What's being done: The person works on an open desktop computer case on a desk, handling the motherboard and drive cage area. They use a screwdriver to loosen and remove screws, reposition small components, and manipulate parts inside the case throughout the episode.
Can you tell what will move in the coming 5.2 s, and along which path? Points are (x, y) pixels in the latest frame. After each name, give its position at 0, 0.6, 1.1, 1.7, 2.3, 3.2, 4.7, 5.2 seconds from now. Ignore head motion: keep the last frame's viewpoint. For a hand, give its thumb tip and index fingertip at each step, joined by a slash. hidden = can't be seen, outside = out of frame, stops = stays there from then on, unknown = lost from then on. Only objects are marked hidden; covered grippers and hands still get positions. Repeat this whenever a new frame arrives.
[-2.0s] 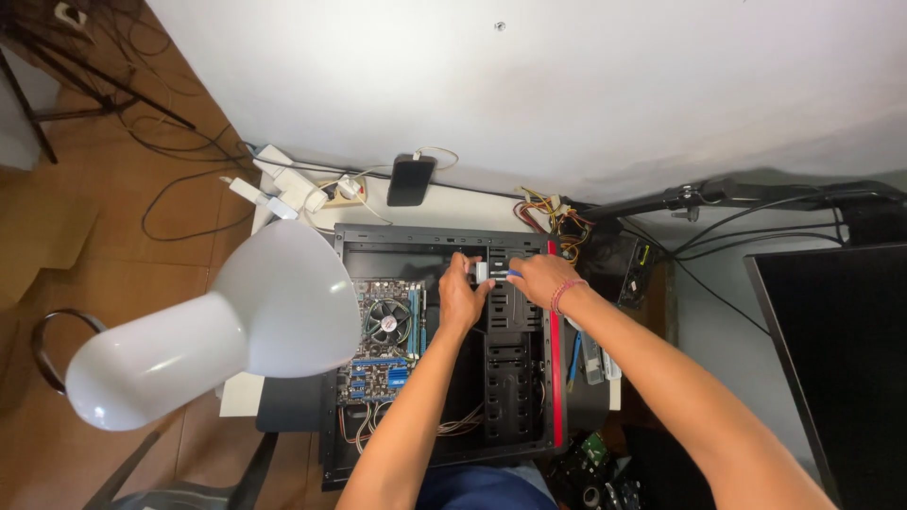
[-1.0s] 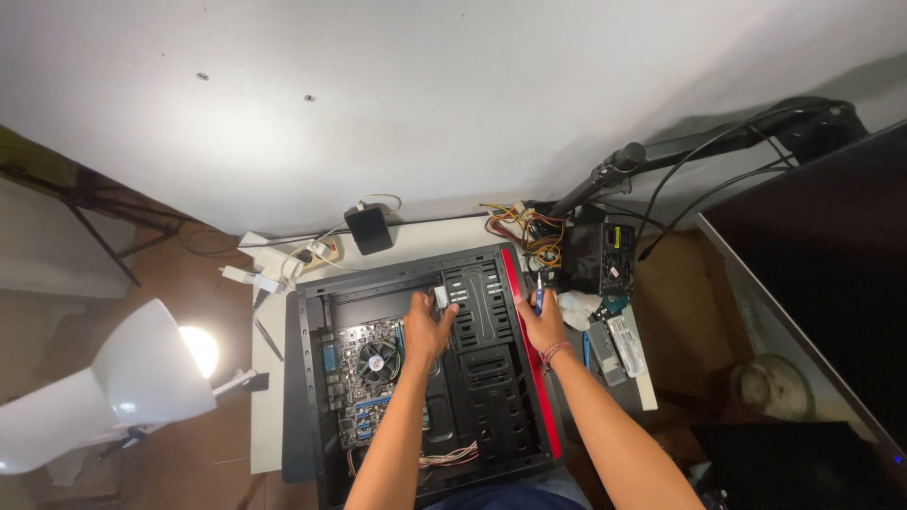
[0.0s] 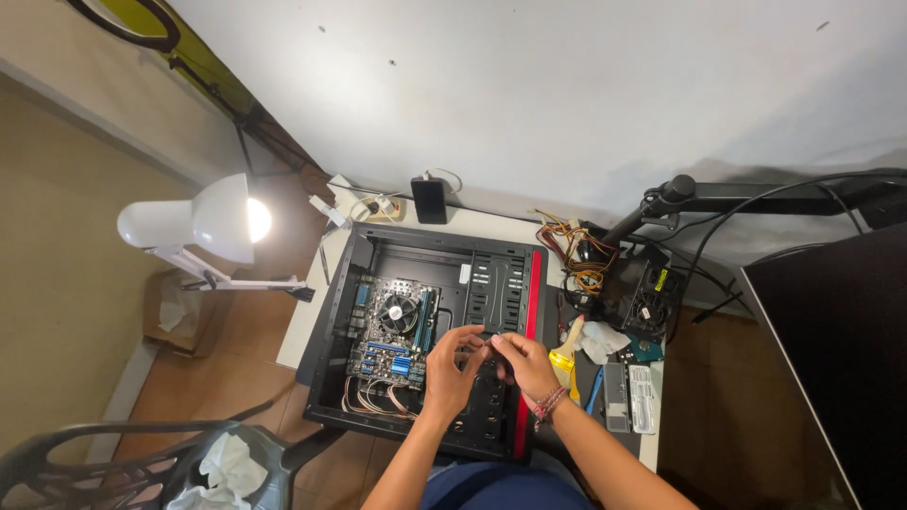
small blue-handled screwdriver: (497, 350) (498, 364) (478, 354) (439, 354) (430, 368) (424, 360) (514, 271) (508, 276)
left hand: (485, 349)/(482, 329) (484, 364)/(479, 330) (458, 353)/(457, 337) (412, 348)/(416, 328) (401, 346)/(408, 326) (392, 354)/(399, 331) (425, 340)/(427, 326) (423, 340)/(424, 328)
right hand: (499, 340)/(488, 350) (493, 355)/(487, 357) (475, 347)/(470, 350) (436, 347)/(432, 350) (441, 357)/(425, 366) (419, 358)/(417, 357) (509, 270)/(510, 269) (507, 283)/(505, 276)

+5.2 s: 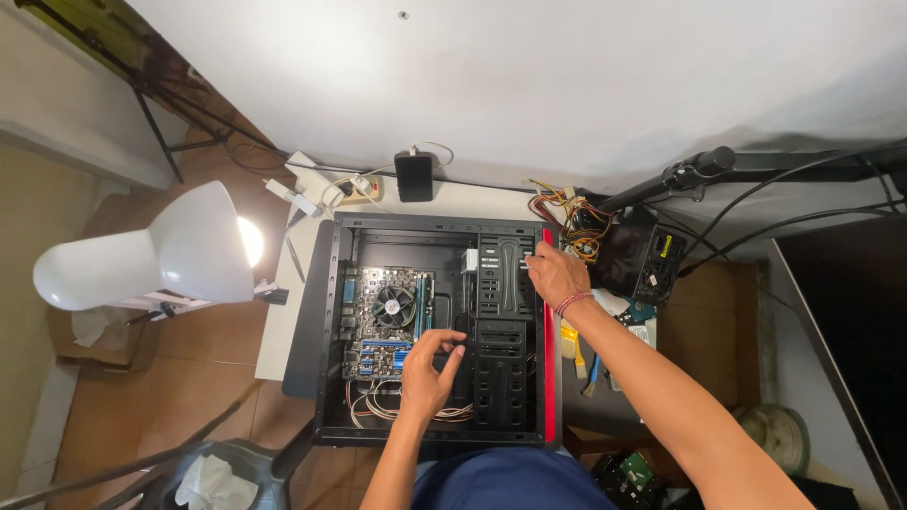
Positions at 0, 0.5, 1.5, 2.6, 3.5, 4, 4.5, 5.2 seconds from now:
small blue-handled screwdriver: (531, 264) (535, 260) (538, 258) (540, 257) (577, 279) (570, 305) (579, 293) (572, 275)
left hand: (461, 349)/(460, 336) (448, 345)/(448, 332) (452, 327)/(453, 316) (452, 324)/(453, 312) (496, 307)/(486, 280) (533, 289)/(535, 255) (533, 288)/(536, 255) (533, 287)/(530, 249)
right hand: (531, 271)/(528, 263) (534, 258)/(537, 260) (537, 257)/(541, 258) (538, 258)/(544, 258) (569, 276)/(568, 270) (561, 302)/(558, 298) (568, 296)/(568, 283) (564, 275)/(566, 261)

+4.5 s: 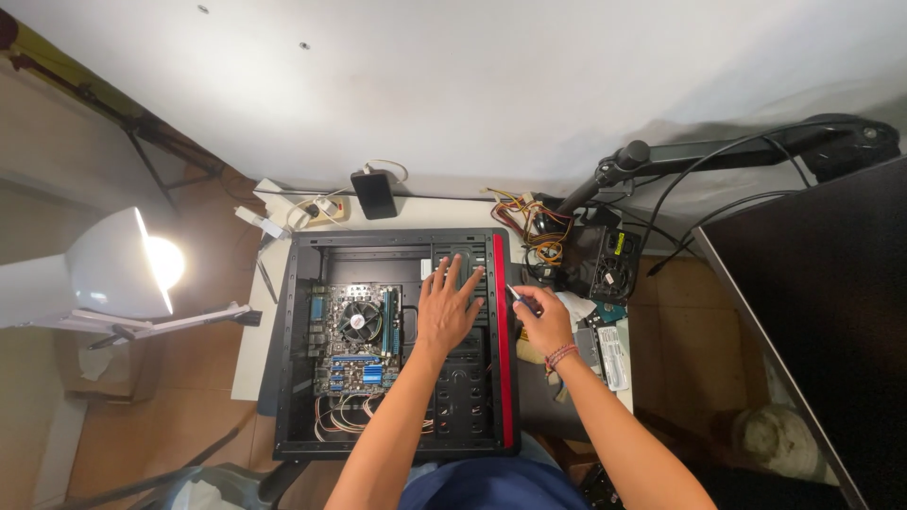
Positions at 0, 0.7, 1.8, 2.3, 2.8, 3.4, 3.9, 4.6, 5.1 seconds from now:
small blue-handled screwdriver: (526, 300) (517, 283) (499, 268) (495, 269) (492, 270) (490, 271) (488, 268) stops
right hand: (516, 305)/(515, 292) (509, 284)/(509, 270) (496, 271)/(495, 261) (495, 269)/(494, 263) (490, 270)/(491, 264) stops

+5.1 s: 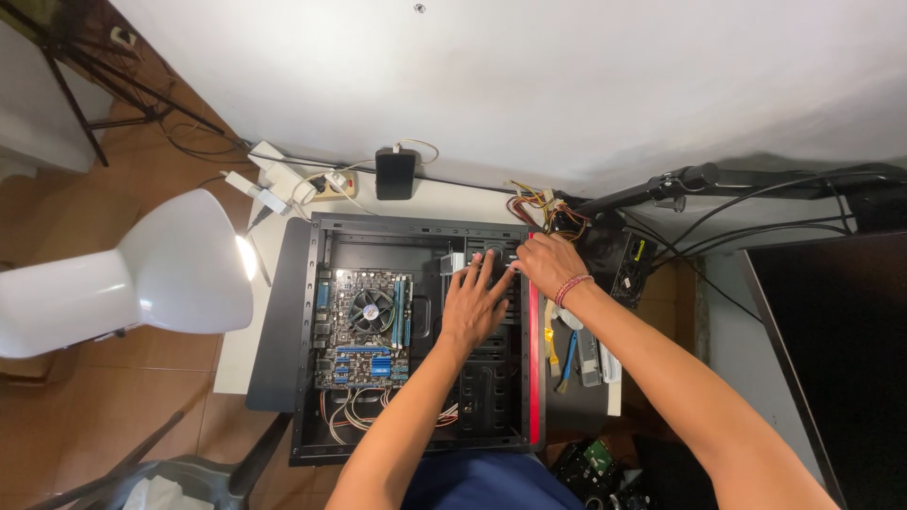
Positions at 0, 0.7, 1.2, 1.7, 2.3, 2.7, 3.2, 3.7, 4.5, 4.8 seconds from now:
left hand: (504, 303)/(509, 267) (504, 302)/(510, 267) (504, 302)/(511, 268) (504, 302)/(511, 266) (505, 301)/(511, 265) (505, 301)/(511, 266) (506, 301)/(512, 265) (504, 301)/(512, 265) (508, 301)/(501, 255) (527, 279)/(520, 252)

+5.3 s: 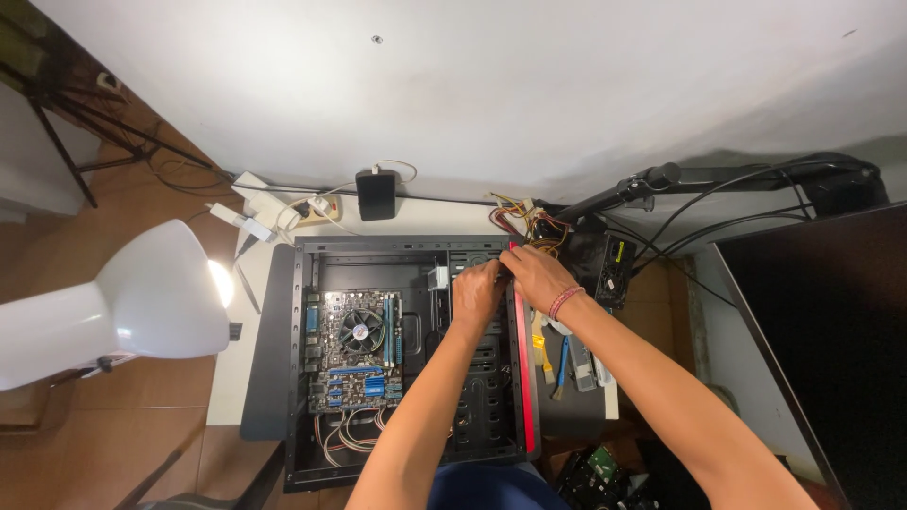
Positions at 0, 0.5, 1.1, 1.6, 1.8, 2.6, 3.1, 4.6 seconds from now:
left hand: (505, 276)/(498, 270) (480, 282)/(463, 257) (473, 288)/(438, 264) (476, 286)/(442, 260) (479, 288)/(444, 261) (478, 287)/(442, 263) (480, 288)/(450, 256) (507, 291)/(488, 261)
right hand: (516, 278)/(506, 262) (521, 272)/(519, 271) (503, 273)/(519, 268) (507, 273)/(509, 267) (505, 273)/(509, 273) (511, 274)/(508, 270) (498, 264)/(516, 271) (499, 274)/(513, 270)

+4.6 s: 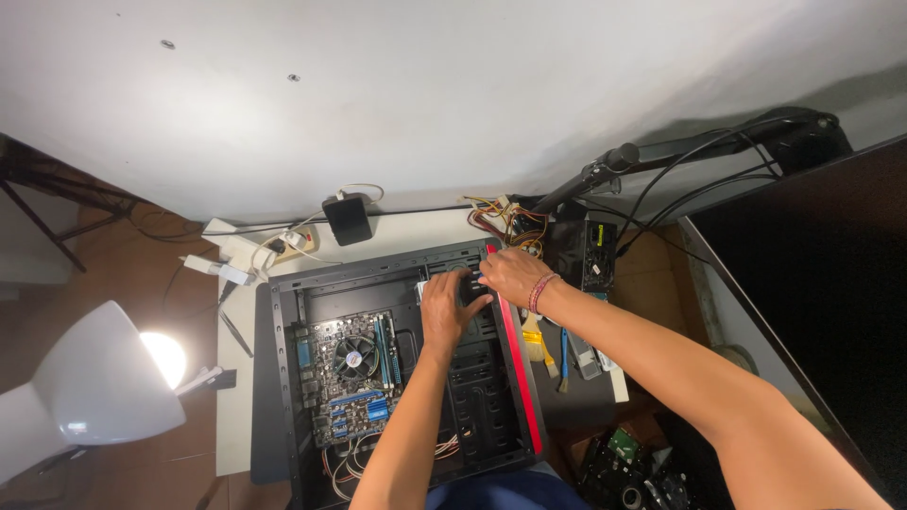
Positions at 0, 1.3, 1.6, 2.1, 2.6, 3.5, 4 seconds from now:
small blue-handled screwdriver: hidden (482, 281) (483, 281) (488, 281) (494, 280) (527, 296) (494, 280)
left hand: (491, 299)/(466, 273) (497, 296)/(484, 270) (483, 288)/(479, 274) (478, 290)/(475, 277) (455, 303)/(439, 278) (482, 278)/(479, 274) (467, 310)/(461, 283)
right hand: (481, 282)/(494, 275) (483, 274)/(496, 273) (484, 282)/(495, 272) (492, 285)/(489, 282) (500, 286)/(501, 278) (522, 297)/(519, 291) (495, 284)/(495, 278)

